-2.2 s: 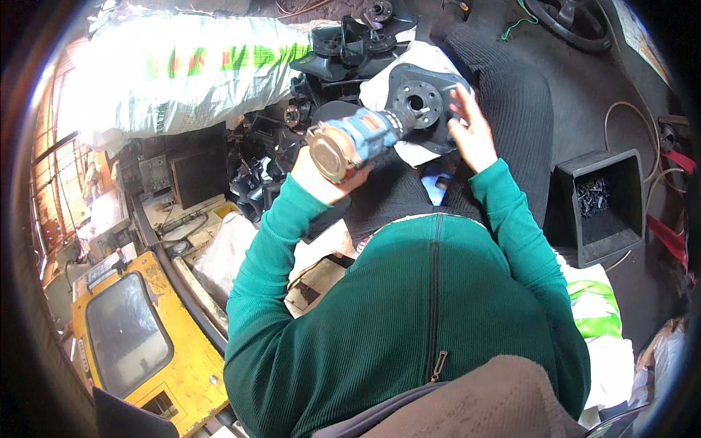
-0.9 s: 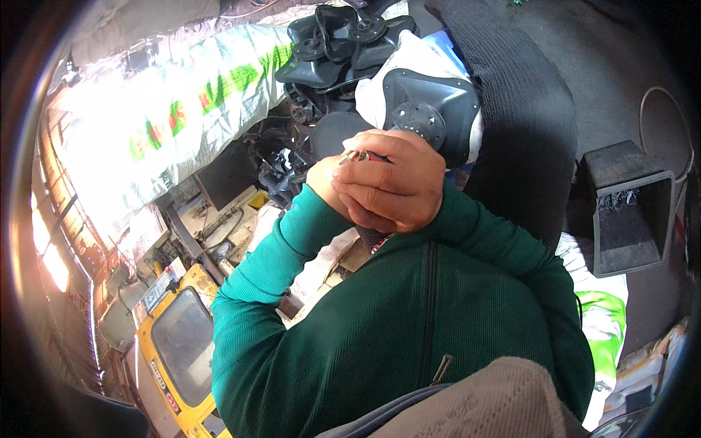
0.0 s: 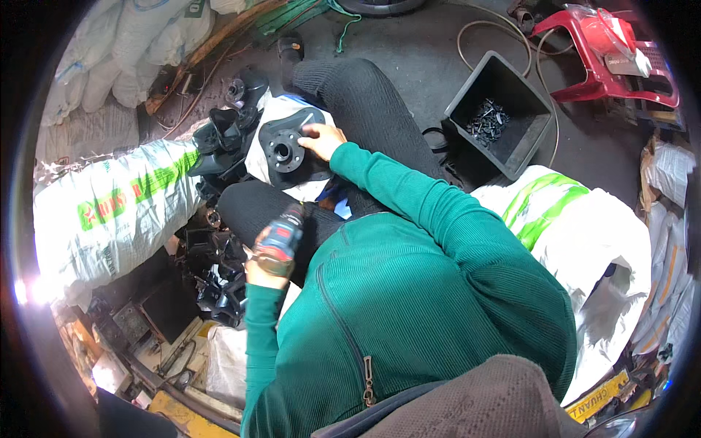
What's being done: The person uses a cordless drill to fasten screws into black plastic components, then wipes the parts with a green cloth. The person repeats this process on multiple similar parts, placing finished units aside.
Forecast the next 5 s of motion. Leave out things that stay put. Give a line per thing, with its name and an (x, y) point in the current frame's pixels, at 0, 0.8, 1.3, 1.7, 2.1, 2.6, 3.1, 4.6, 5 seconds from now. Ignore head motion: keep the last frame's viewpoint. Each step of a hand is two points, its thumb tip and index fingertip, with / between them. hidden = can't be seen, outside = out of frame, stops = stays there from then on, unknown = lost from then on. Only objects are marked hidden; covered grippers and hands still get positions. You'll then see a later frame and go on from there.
blue and red cordless drill: (279, 239) (296, 354) (241, 278) stops
black plastic speaker horn: (290, 148) (289, 117) (281, 134) (298, 111) (230, 137) (276, 85) (296, 81) (279, 131) (282, 133)
green utility knife: hidden (370, 429) (364, 421) (347, 382) (176, 281) (217, 176) (186, 208) (223, 200) (229, 196)
left hand: (293, 252)/(280, 227) (293, 288)/(283, 284) (355, 412)/(371, 417) (350, 385)/(357, 381) (207, 262)/(183, 252) (252, 158)/(246, 137) (229, 188)/(204, 159) (256, 187)/(242, 158) (260, 186)/(247, 159)
right hand: (302, 142)/(305, 130) (303, 126)/(312, 122) (297, 116)/(304, 119) (303, 130)/(302, 118) (243, 161)/(227, 141) (308, 106)/(314, 41) (307, 98)/(304, 84) (287, 153)/(284, 143) (296, 153)/(286, 143)

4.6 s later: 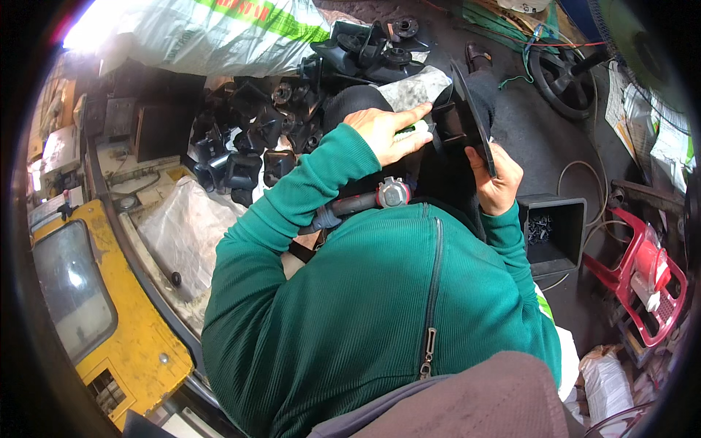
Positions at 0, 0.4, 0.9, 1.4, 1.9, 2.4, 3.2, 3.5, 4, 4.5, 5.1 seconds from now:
black plastic speaker horn: (462, 120) (458, 121) (464, 126) (458, 132) (456, 137) (469, 145) (489, 139) (479, 143) (464, 147) (462, 157) (459, 166)
green utility knife: (410, 129) (409, 129) (407, 125) (409, 131) (407, 124) (403, 128) (427, 146) (419, 149) (414, 153) (412, 151) (397, 159)
left hand: (424, 142)/(427, 108) (422, 142)/(424, 111) (418, 142)/(423, 110) (419, 146)/(417, 118) (419, 137)/(423, 119) (429, 124)/(432, 131) (455, 168)/(447, 117) (435, 159)/(431, 115) (430, 165)/(433, 125) (427, 163)/(429, 134) (427, 163)/(422, 151)
right hand: (469, 149)/(474, 141) (468, 152)/(471, 140) (474, 161)/(479, 145) (468, 165)/(472, 145) (468, 170)/(471, 149) (478, 172)/(482, 158) (498, 177)/(496, 137) (489, 173)/(491, 146) (479, 181)/(481, 144) (476, 185)/(479, 157) (479, 195)/(479, 169)

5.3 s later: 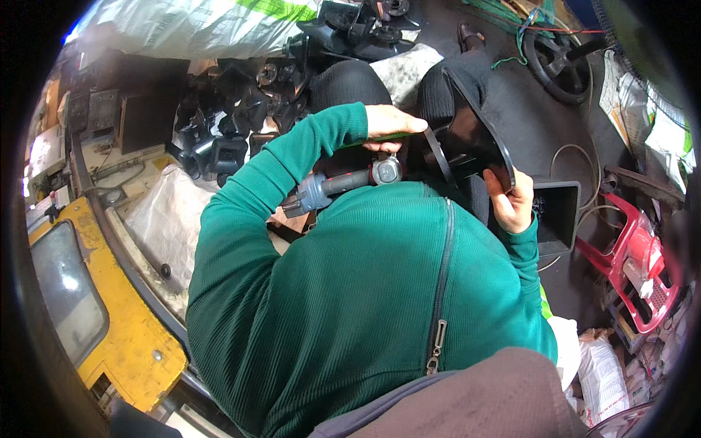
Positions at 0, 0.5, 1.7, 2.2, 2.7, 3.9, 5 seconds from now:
black plastic speaker horn: (469, 137) (494, 109) (483, 96) (473, 101) (457, 87) (343, 31) (352, 31)
green utility knife: (386, 137) (407, 106) (434, 123) (392, 97) (330, 125) (206, 305) (265, 369)
left hand: (424, 123)/(422, 134) (440, 131)/(436, 103) (445, 134)/(433, 80) (418, 103)/(416, 64) (361, 95)/(380, 85) (230, 246)/(225, 243) (267, 332)/(256, 352)
right hand: (489, 177)/(489, 154) (508, 145)/(513, 129) (491, 130)/(493, 117) (489, 138)/(491, 124) (511, 121)/(495, 109) (357, 45)/(353, 51) (360, 51)/(354, 54)

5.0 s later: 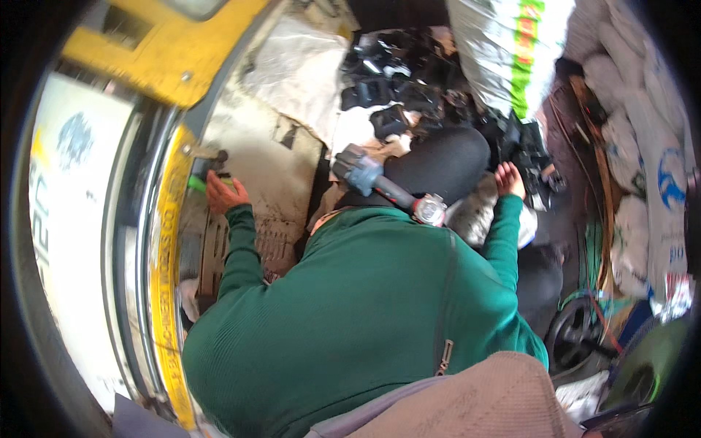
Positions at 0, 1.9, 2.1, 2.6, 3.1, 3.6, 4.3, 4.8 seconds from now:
blue and red cordless drill: (389, 189) (389, 189) (451, 192) (418, 225) stops
green utility knife: (206, 184) hidden hidden hidden (175, 216) (175, 216) hidden hidden
white woven sack with green stripe: (292, 416) (292, 416) (292, 416) (304, 387) (307, 414) (322, 404) (310, 409) (296, 414)
left hand: (235, 175)/(212, 171) (457, 127)/(464, 131) (445, 181)/(462, 193) (431, 207)/(439, 222) (336, 397)/(312, 426) (325, 409)/outside outside (346, 419)/outside
right hand: (514, 167)/(508, 162) (454, 216)/(464, 219) (489, 246)/(504, 250) (249, 416)/(249, 433) (289, 429)/outside (284, 433)/(291, 436) (281, 436)/outside (309, 420)/(308, 426)

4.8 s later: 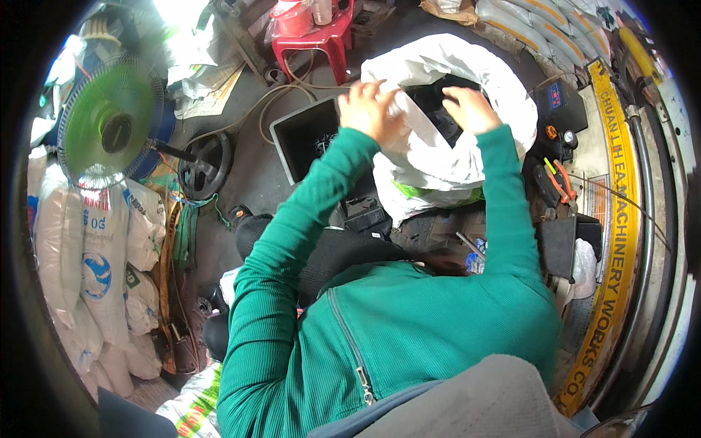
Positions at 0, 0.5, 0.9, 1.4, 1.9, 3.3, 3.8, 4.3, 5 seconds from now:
blue and red cordless drill: (295, 345) (295, 345) (320, 348) (315, 362) stops
white woven sack with green stripe: (447, 126) (397, 147) stops
left hand: (393, 116)/(391, 87) (296, 357)/(277, 334) (337, 362)/(321, 358) unknown
right hand: (444, 103)/(447, 93) (457, 91)/(453, 73) (361, 65)/(330, 47) (225, 305)/(202, 311) (214, 292)/(188, 295) (254, 291)/(238, 278) (253, 268)/(242, 264) (299, 229)/(293, 229) (303, 220)/(301, 218)

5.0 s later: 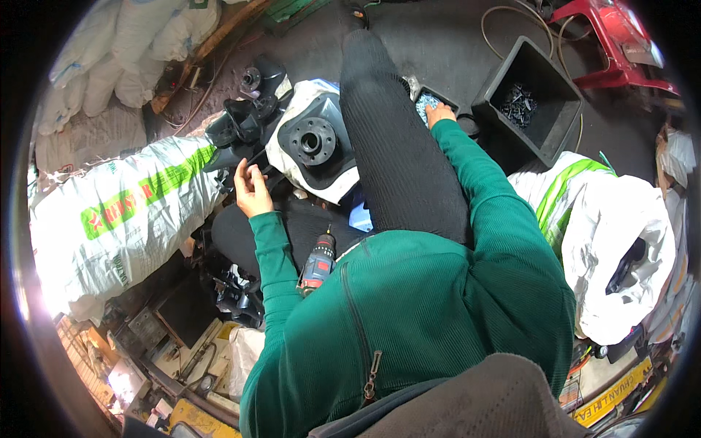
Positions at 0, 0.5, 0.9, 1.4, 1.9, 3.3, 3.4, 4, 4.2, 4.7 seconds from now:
blue and red cordless drill: (318, 264) (318, 264) (318, 264) (318, 264) (322, 267) (279, 260) (294, 263) (245, 197) (248, 182) (240, 167)
handful of small silver screws: hidden hidden (436, 104) (443, 108) (470, 105) (340, 199) (341, 201) hidden hidden hidden
left hand: (255, 170)/(244, 161) (256, 168)/(246, 159) (259, 163)/(251, 154) (266, 163)/(258, 153) (304, 276)/(302, 252) (297, 278)/(283, 256) (300, 275)/(286, 245) (265, 220)/(242, 196) (266, 204)/(247, 182) (259, 193)/(240, 163)
right hand: (430, 115)/(429, 110) (432, 120)/(434, 106) (438, 112)/(433, 101) (437, 103)/(435, 103) (463, 89)/(455, 81) (341, 195)/(336, 197) (341, 193)/(337, 196) (335, 122)/(347, 124) (327, 131)/(338, 135) (316, 131)/(325, 134)

